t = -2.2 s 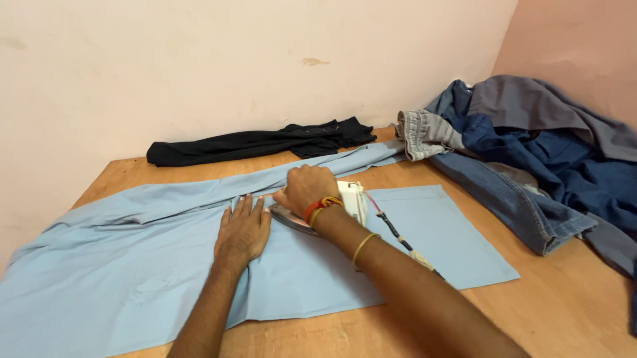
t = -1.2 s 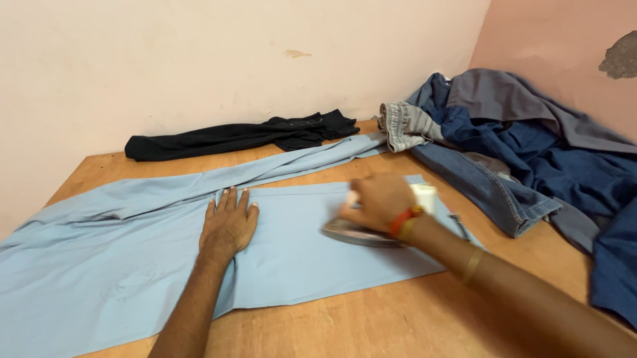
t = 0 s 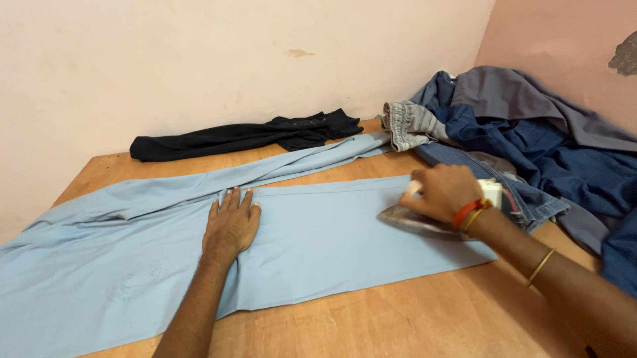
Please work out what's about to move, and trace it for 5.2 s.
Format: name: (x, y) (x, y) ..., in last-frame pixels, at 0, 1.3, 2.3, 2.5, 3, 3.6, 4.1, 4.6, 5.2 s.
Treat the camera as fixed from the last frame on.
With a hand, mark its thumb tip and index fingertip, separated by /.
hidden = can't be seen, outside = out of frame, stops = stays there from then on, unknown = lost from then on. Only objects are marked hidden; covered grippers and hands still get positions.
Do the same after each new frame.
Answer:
white clothes iron: (441, 211) (446, 221) (415, 231) (460, 213) (295, 233) (468, 235) (373, 250) (334, 272) (441, 249)
right hand: (398, 200)/(418, 191) (406, 208)/(424, 200) (375, 223)/(391, 208) (418, 203)/(437, 195) (247, 230)/(277, 216) (425, 226)/(437, 212) (327, 245)/(345, 227) (285, 276)/(311, 251) (400, 239)/(412, 222)

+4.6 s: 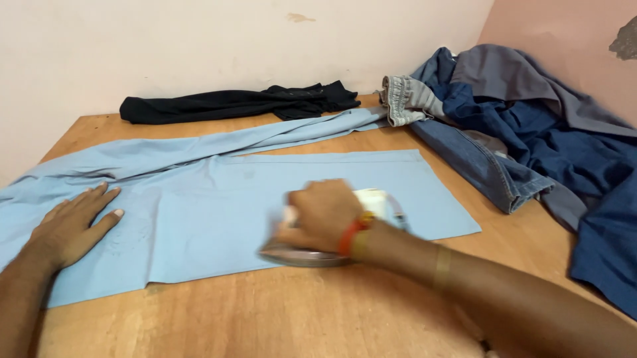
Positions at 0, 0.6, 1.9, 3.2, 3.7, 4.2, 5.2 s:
white clothes iron: (323, 234) (426, 219) (453, 206) (281, 229) (262, 174) (243, 235) (280, 232)
right hand: (276, 234)/(302, 214) (388, 207)/(401, 193) (413, 195)/(428, 184) (230, 225)/(262, 211) (222, 156)/(245, 156) (183, 243)/(223, 219) (232, 232)/(261, 215)

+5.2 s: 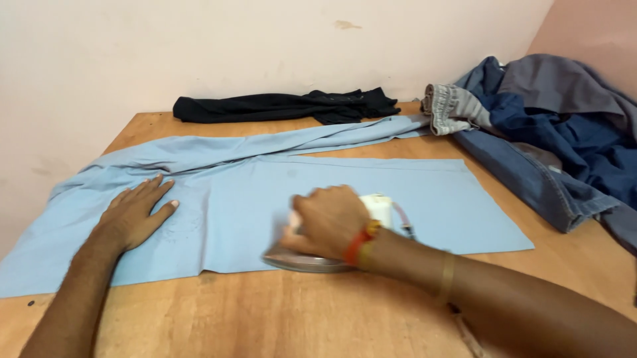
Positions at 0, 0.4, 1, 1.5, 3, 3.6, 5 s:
white clothes iron: (328, 237) (514, 224) outside outside stops
light blue trousers: (229, 199) (229, 199) (229, 199) (236, 194) (245, 233) (252, 230) (265, 218)
left hand: (174, 205)/(169, 181) (178, 203)/(172, 181) (184, 208)/(179, 186) (144, 217)/(141, 200) (235, 216)/(230, 200) (234, 198)/(231, 193) (193, 187)/(188, 161)
right hand: (285, 234)/(311, 219) (472, 207)/(485, 200) outside (510, 210)/(509, 175) (406, 145)/(403, 125) (411, 84)/(412, 86) (385, 158)/(405, 140)

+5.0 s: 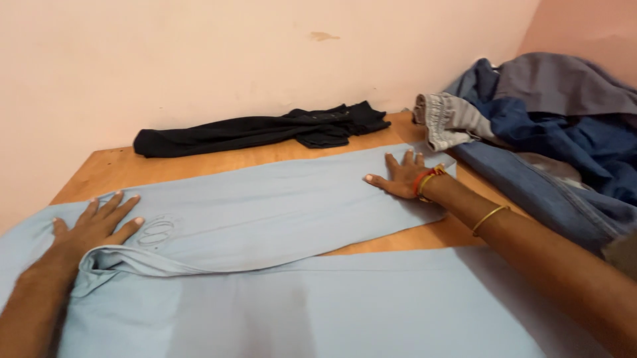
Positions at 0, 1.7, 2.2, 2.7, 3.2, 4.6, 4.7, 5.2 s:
white clothes iron: outside outside outside (349, 185) (322, 187) (245, 247) (240, 244) (220, 158)
light blue trousers: (234, 261) (206, 293) stops
left hand: (141, 234)/(136, 201) (82, 319)/(98, 295) (139, 260)/(133, 228) (140, 268)/(133, 233) (132, 267)/(124, 232) (136, 264)/(126, 229) (138, 264)/(128, 229) (148, 257)/(139, 223)

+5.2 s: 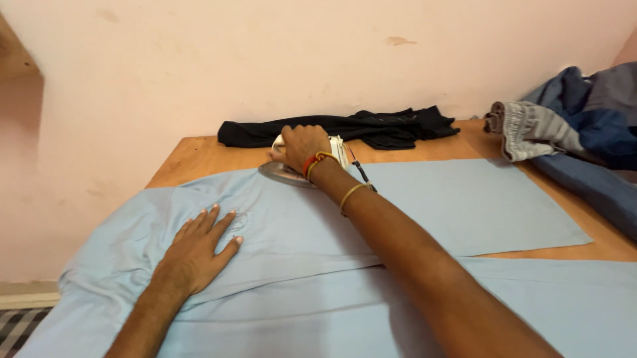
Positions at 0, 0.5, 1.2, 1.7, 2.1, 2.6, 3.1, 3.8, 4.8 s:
white clothes iron: (303, 163) (307, 217) (456, 167) (473, 199) (491, 195) (451, 162) (471, 228) (393, 157) (341, 186)
left hand: (239, 241)/(231, 212) (225, 243)/(218, 215) (214, 213)/(212, 206) (209, 214)/(206, 206) (212, 213)/(208, 203) (211, 215)/(207, 206) (212, 217)/(207, 209) (214, 211)/(209, 203) (216, 217)/(210, 208)
right hand: (269, 156)/(295, 145) (272, 212)/(302, 190) (425, 152)/(450, 145) (439, 187)/(464, 174) (459, 183)/(484, 171) (428, 148)/(450, 143) (441, 219)/(457, 200) (365, 149)/(393, 146) (307, 181)/(337, 171)

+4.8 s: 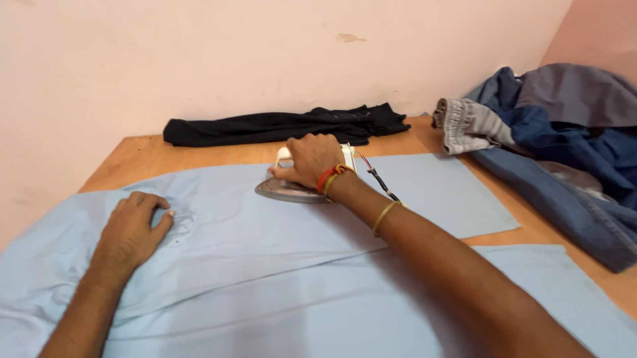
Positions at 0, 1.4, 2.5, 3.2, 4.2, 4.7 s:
white clothes iron: (305, 177) (251, 165) (441, 180) (359, 209) (445, 196) (405, 211)
right hand: (269, 173)/(301, 162) (211, 161)/(240, 145) (406, 170)/(428, 156) (324, 204)/(348, 187) (411, 188)/(428, 172) (370, 205)/(388, 183)

